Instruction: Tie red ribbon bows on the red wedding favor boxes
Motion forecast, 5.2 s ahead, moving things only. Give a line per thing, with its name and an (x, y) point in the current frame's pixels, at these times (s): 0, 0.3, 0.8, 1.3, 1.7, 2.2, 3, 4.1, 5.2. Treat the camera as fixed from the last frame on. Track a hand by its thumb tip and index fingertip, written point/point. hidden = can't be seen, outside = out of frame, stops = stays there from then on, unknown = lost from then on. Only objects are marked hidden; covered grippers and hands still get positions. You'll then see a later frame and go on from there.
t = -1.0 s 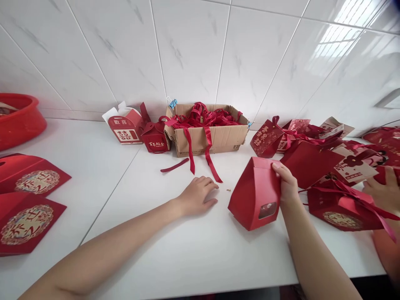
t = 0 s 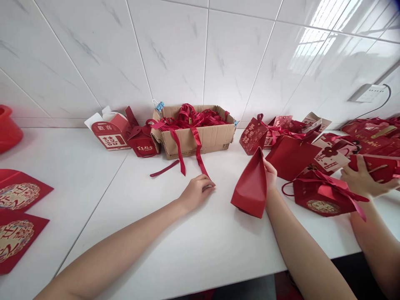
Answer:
red favor box with window: (238, 183) (237, 180) (221, 187) (187, 205) (187, 205) (187, 205) (187, 205) (187, 205) (214, 180)
small gold fastener: (214, 187) (202, 169) (178, 206) hidden hidden hidden hidden hidden (236, 185)
left hand: (214, 188)/(216, 189) (203, 172)/(206, 171) (201, 191)/(207, 191) (178, 195)/(185, 198) (177, 186)/(184, 187) (171, 191)/(177, 193) (172, 187)/(180, 190) (172, 189)/(183, 181) (209, 174)/(199, 157)

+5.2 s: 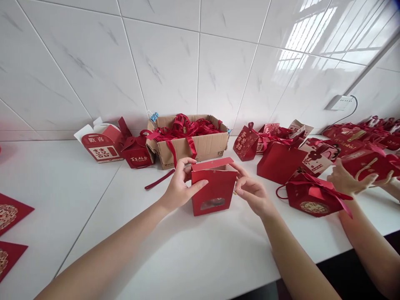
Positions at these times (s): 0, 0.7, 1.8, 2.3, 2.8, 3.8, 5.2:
red favor box with window: (213, 188) (215, 192) (216, 191) (216, 190) (216, 192) (221, 194) (224, 201)
small gold fastener: (236, 192) (230, 188) (260, 176) (231, 185) (225, 185) (229, 187) (235, 202)
left hand: (207, 182)/(197, 166) (206, 180)/(202, 177) (208, 180)/(209, 170) (212, 180)/(214, 174) (213, 182)/(217, 177) (221, 193)/(226, 187) (223, 209)/(232, 198)
right hand: (237, 189)/(237, 193) (232, 187)/(232, 190) (264, 174)/(265, 177) (229, 191)/(232, 187) (224, 192)/(228, 190) (228, 190)/(232, 193) (228, 201)/(242, 205)

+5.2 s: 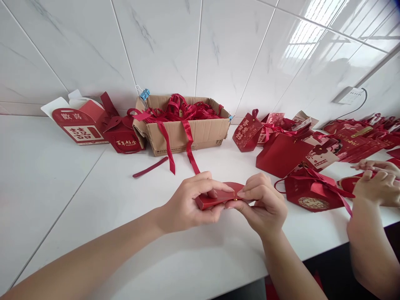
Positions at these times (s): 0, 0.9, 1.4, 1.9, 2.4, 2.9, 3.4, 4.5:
red favor box with window: (222, 196) (222, 196) (223, 195) (224, 195) (226, 196) (226, 196) (226, 196) (218, 180)
small gold fastener: (236, 198) (236, 199) (236, 198) (235, 199) (235, 202) (236, 201) (234, 196) (223, 163)
left hand: (220, 205)/(232, 193) (221, 205)/(231, 193) (222, 204)/(231, 197) (220, 205)/(226, 201) (222, 208)/(228, 202) (224, 207)/(227, 201) (220, 200)/(232, 196) (213, 194)/(209, 171)
right hand: (226, 197)/(243, 202) (227, 197)/(243, 202) (227, 197)/(243, 202) (227, 198)/(243, 204) (229, 208)/(230, 195) (227, 206)/(241, 203) (233, 198)/(238, 198) (222, 198)/(220, 175)

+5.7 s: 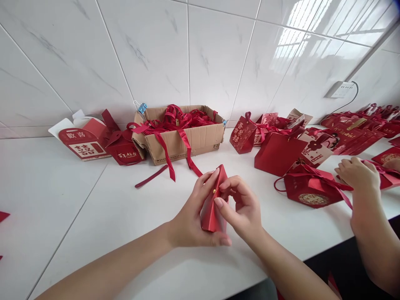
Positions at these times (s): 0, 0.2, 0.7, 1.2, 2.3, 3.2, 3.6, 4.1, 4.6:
red favor box with window: (214, 203) (215, 204) (215, 205) (215, 204) (213, 206) (208, 206) (214, 194) (217, 193) (225, 196)
small gold fastener: (215, 191) (217, 195) (215, 194) (216, 194) (211, 181) hidden hidden hidden (158, 180)
left hand: (232, 250)/(220, 170) (236, 245)/(222, 173) (222, 232)/(222, 173) (223, 231)/(223, 173) (209, 181)/(213, 178) (207, 186)/(199, 192) (180, 173)/(174, 174) (161, 182)/(159, 181) (158, 173)/(153, 173)
right hand: (215, 200)/(221, 192) (218, 203)/(223, 191) (223, 197)/(222, 196) (221, 200)/(224, 198) (218, 193)/(219, 191) (205, 220)/(210, 176) (228, 193)/(219, 171) (227, 184)/(224, 178) (233, 178)/(232, 177)

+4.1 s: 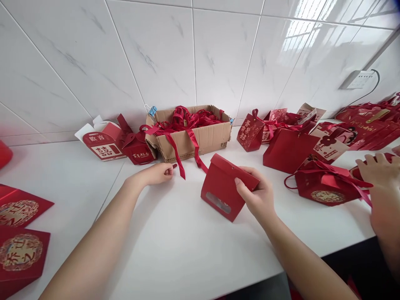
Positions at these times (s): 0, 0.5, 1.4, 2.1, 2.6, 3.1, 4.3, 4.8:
red favor box with window: (226, 188) (234, 191) (229, 198) stops
short dark red handle strap: (173, 167) (162, 174) (186, 161) (218, 148) (218, 141) (199, 151) (216, 138) (216, 135)
left hand: (173, 179)/(170, 178) (169, 171)/(165, 171) (189, 164)/(185, 163) (216, 145)/(212, 137) (215, 144)/(212, 144) (212, 141)/(217, 140) (215, 138)/(221, 140) (215, 136)/(218, 138)
right hand: (236, 180)/(233, 174) (242, 174)/(241, 173) (241, 191)/(234, 180) (234, 160)/(227, 154) (219, 151)/(217, 142) (216, 141)/(208, 133) (221, 140)/(219, 149) (217, 147)/(218, 146)

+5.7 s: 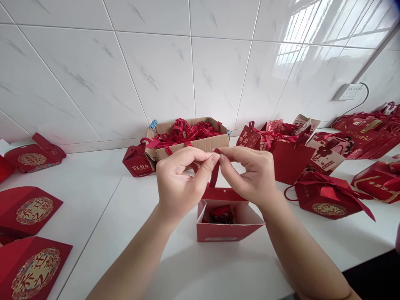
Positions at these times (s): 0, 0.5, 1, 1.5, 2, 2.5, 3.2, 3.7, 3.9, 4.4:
red favor box with window: (226, 217) (226, 217) (226, 217) (230, 215) (227, 215) (225, 213) (222, 212) (222, 211) (221, 209) (221, 213)
short dark red handle strap: (214, 171) (218, 172) (221, 170) (239, 155) (243, 156) (242, 188) (240, 224) (241, 221) (264, 230) (247, 199)
left hand: (218, 157)/(217, 167) (219, 159)/(222, 162) (220, 156)/(220, 156) (216, 212)/(221, 181) (213, 202)/(219, 198) (223, 203)/(219, 172) (216, 191)/(213, 181) (217, 195)/(219, 189) (215, 188)/(211, 178) (217, 191)/(213, 190)
right hand: (222, 159)/(212, 161) (227, 157)/(217, 161) (229, 155)/(219, 158) (248, 141)/(241, 139) (253, 140)/(246, 141) unknown

